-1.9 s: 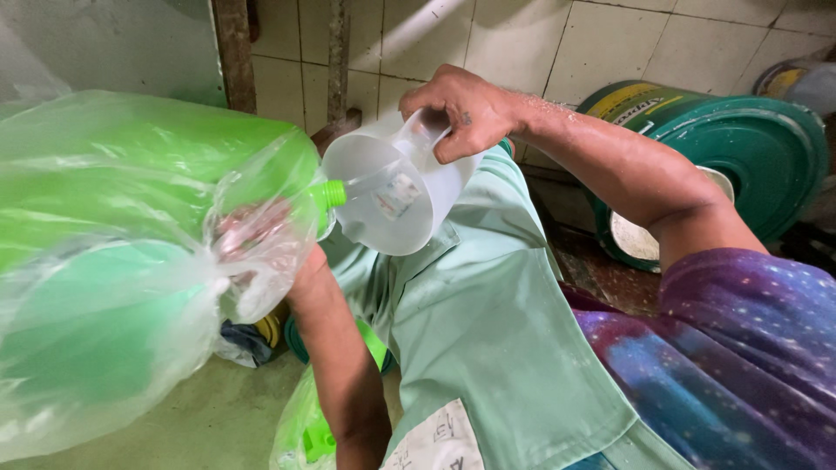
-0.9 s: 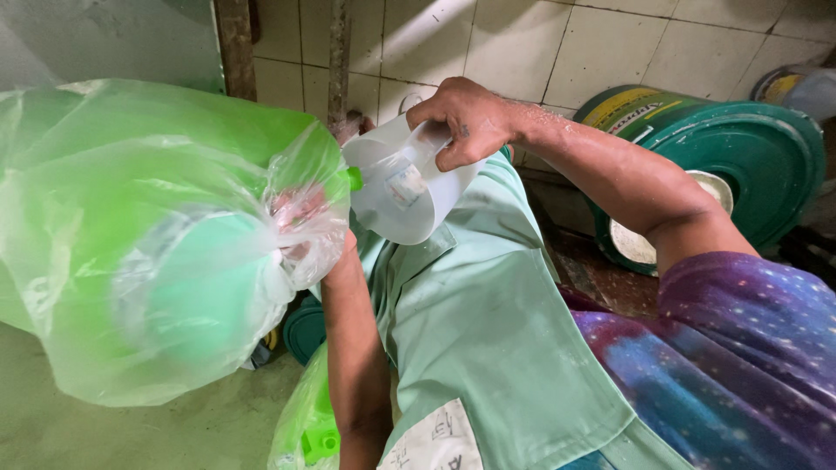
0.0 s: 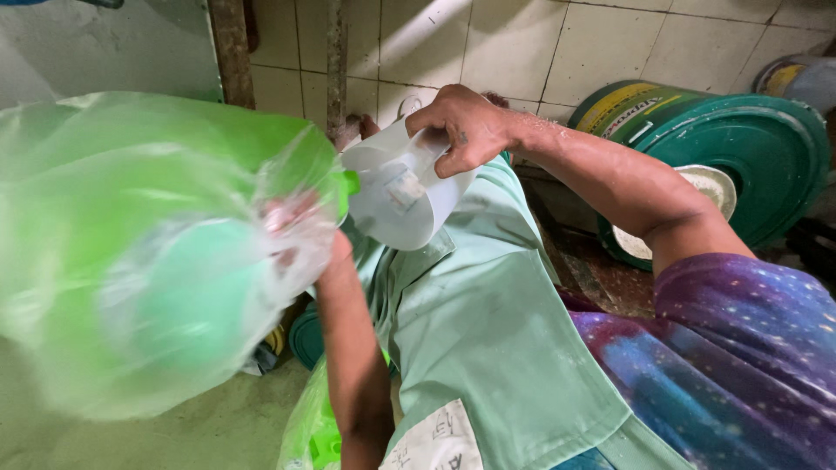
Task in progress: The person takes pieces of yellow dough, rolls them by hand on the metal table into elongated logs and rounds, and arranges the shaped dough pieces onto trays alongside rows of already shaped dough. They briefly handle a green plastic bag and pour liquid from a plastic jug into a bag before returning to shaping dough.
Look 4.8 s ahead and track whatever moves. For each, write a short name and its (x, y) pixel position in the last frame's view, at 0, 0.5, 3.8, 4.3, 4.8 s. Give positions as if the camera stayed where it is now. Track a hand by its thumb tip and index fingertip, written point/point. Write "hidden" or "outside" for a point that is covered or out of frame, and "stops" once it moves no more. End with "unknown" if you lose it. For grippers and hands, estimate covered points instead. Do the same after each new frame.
green plastic jug wrapped in a clear bag: (157, 242) (67, 231) (77, 42) stops
translucent plastic pitcher: (405, 183) (291, 260) hidden hidden hidden
left hand: (264, 237)/(277, 212) outside/(4, 265) unknown
right hand: (441, 164)/(417, 147) (347, 214)/(321, 199) (332, 119)/(321, 113) (209, 244)/(205, 232) outside

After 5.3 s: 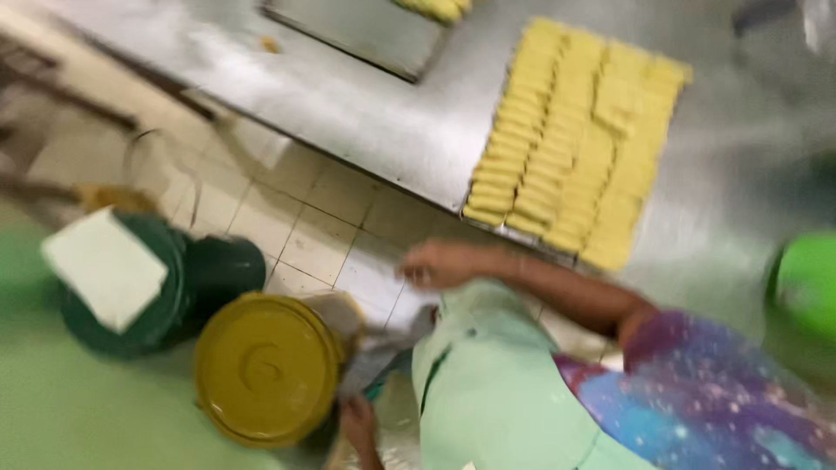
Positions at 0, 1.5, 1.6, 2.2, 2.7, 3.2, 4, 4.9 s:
piece of pale yellow dough: hidden outside (340, 79) (331, 101) (341, 91) (341, 91) (334, 104) (341, 109)
small lump of orange filling: (268, 44) (268, 44) (268, 44) (268, 44) (268, 44) (317, 88) (291, 91) (291, 91)
left hand: (354, 374)/(353, 385) (388, 24)/(390, 13) (364, 79)/(367, 74) (342, 157)/(351, 153) (335, 190)/(358, 167) (283, 93)/(290, 86) (279, 107)/(289, 91) (323, 116)/(334, 104)
right hand: (412, 285)/(399, 275) (365, 177)/(381, 175) (368, 165)/(380, 159) (354, 114)/(365, 106) (319, 83)/(329, 63) (320, 104)/(334, 99) (354, 100)/(363, 103) (358, 103)/(363, 100)

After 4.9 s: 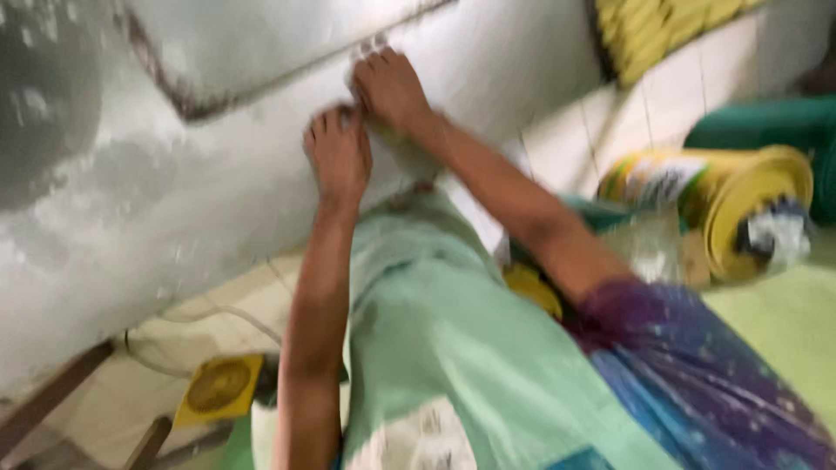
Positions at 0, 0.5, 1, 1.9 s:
piece of pale yellow dough: (381, 103) (380, 101) (387, 121) hidden
left hand: (354, 131)/(351, 107) (386, 140)/(375, 109) (431, 176)/(411, 137) (224, 195)/(215, 186)
right hand: (367, 78)/(371, 69) (383, 115)/(387, 111) (335, 64)/(335, 47) (370, 143)/(378, 120)

